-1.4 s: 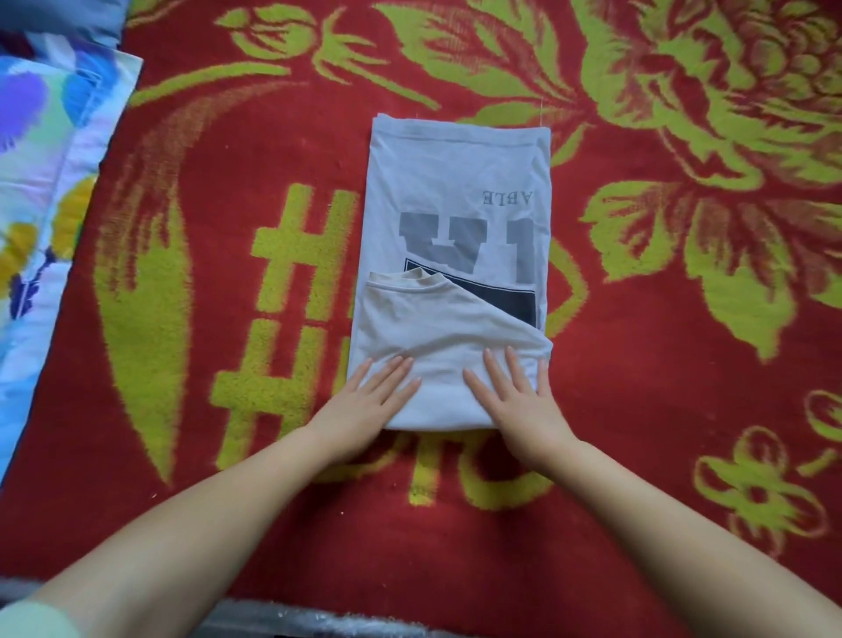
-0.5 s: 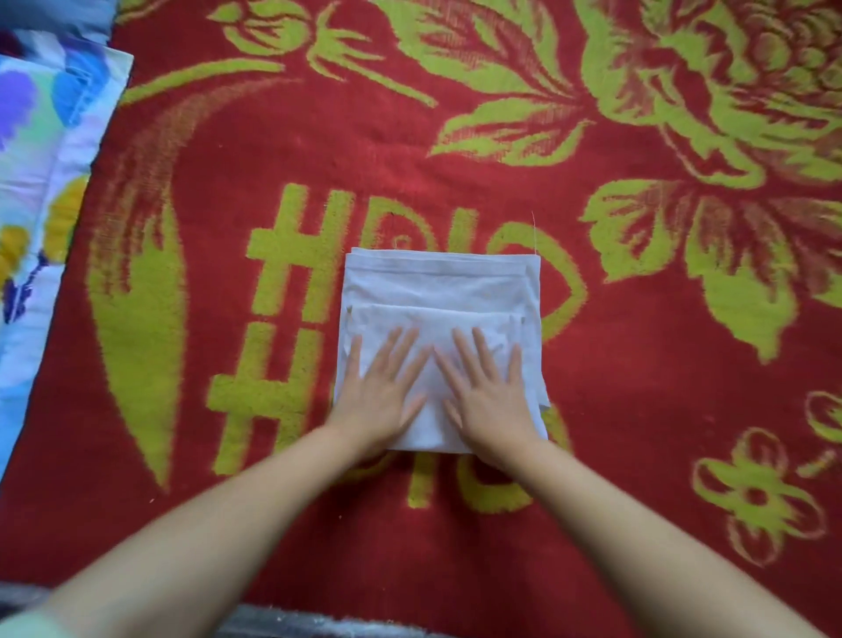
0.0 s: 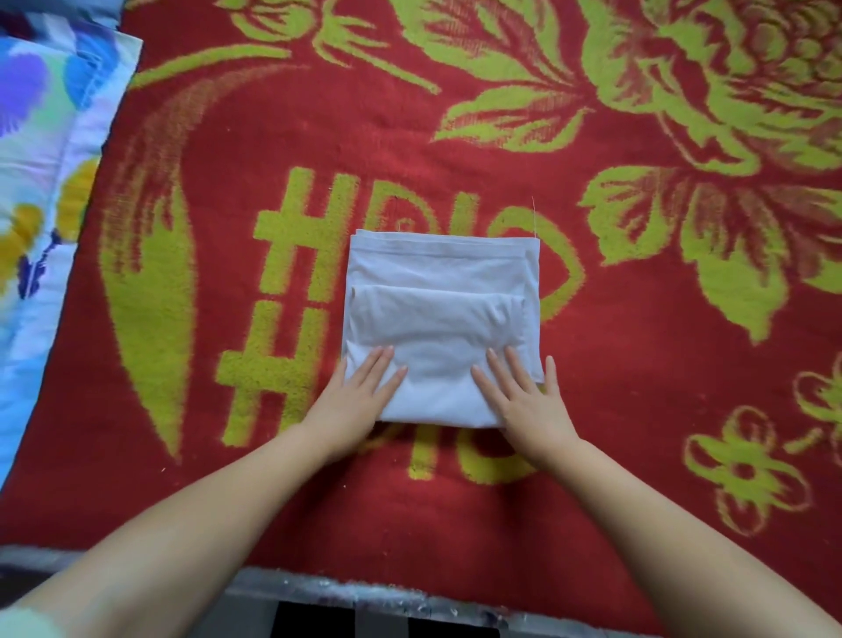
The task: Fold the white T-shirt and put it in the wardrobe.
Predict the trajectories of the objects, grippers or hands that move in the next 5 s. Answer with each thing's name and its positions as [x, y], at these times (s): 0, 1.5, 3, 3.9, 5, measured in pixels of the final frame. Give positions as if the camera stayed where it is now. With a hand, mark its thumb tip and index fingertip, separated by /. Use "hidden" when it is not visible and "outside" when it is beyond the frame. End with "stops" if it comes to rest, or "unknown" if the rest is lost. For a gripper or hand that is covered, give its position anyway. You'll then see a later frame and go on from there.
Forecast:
white T-shirt: [442, 329] [430, 345] [363, 242] hidden hidden
left hand: [369, 406]/[397, 359] [416, 343]/[403, 310] [224, 248]/[303, 213] unknown
right hand: [503, 414]/[479, 364] [443, 323]/[449, 284] [512, 249]/[453, 223] unknown

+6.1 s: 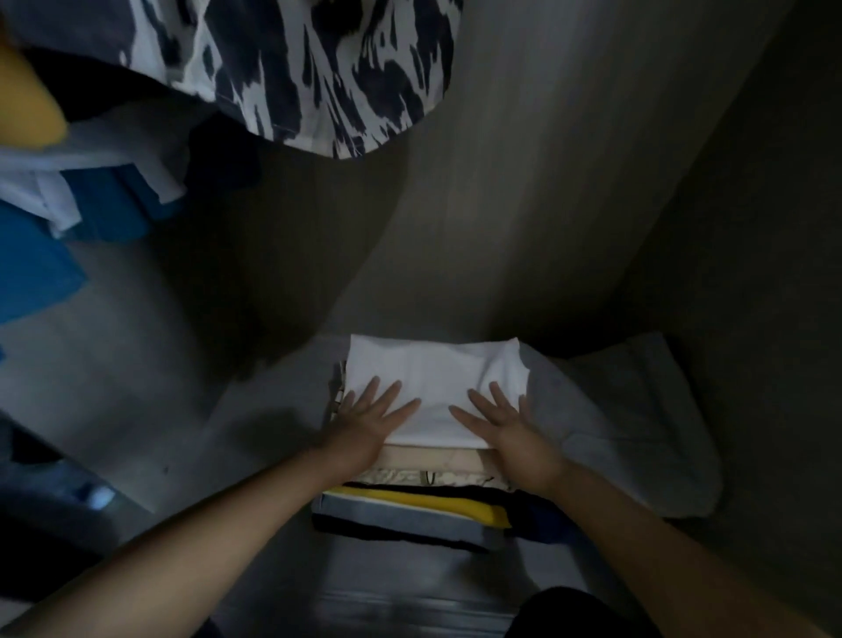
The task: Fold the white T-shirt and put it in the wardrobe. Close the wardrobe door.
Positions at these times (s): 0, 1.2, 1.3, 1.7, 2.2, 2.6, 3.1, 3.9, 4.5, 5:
left hand: [358, 425]/[417, 393] outside outside unknown
right hand: [480, 442]/[457, 396] outside/[776, 32] outside unknown

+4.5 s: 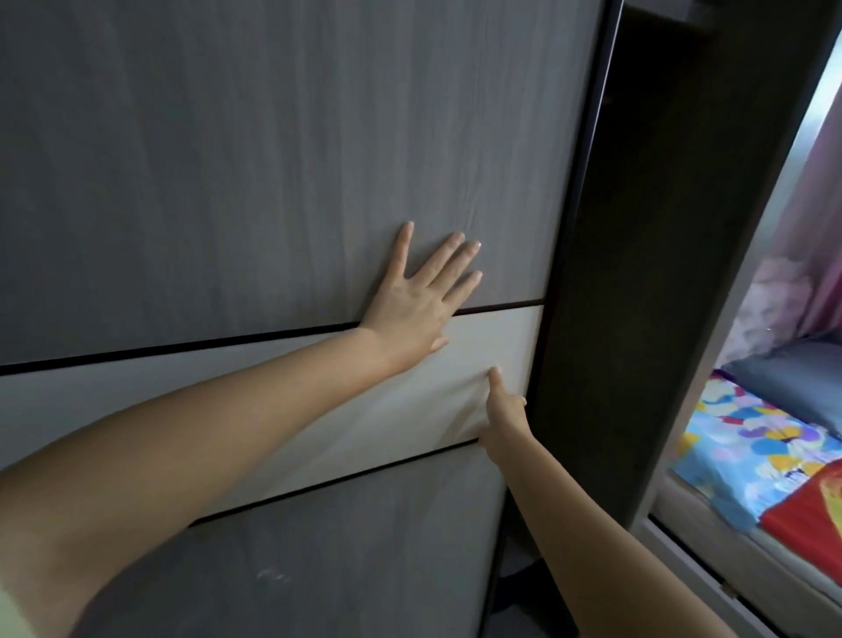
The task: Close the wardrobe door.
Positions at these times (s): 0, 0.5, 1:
gray sliding wardrobe door: [289, 309] [379, 299] [448, 297]
left hand: [448, 332]/[476, 256] [533, 319]/[563, 248] [612, 304]/[638, 243]
right hand: [494, 364]/[522, 400] [515, 333]/[558, 315] [589, 321]/[623, 307]

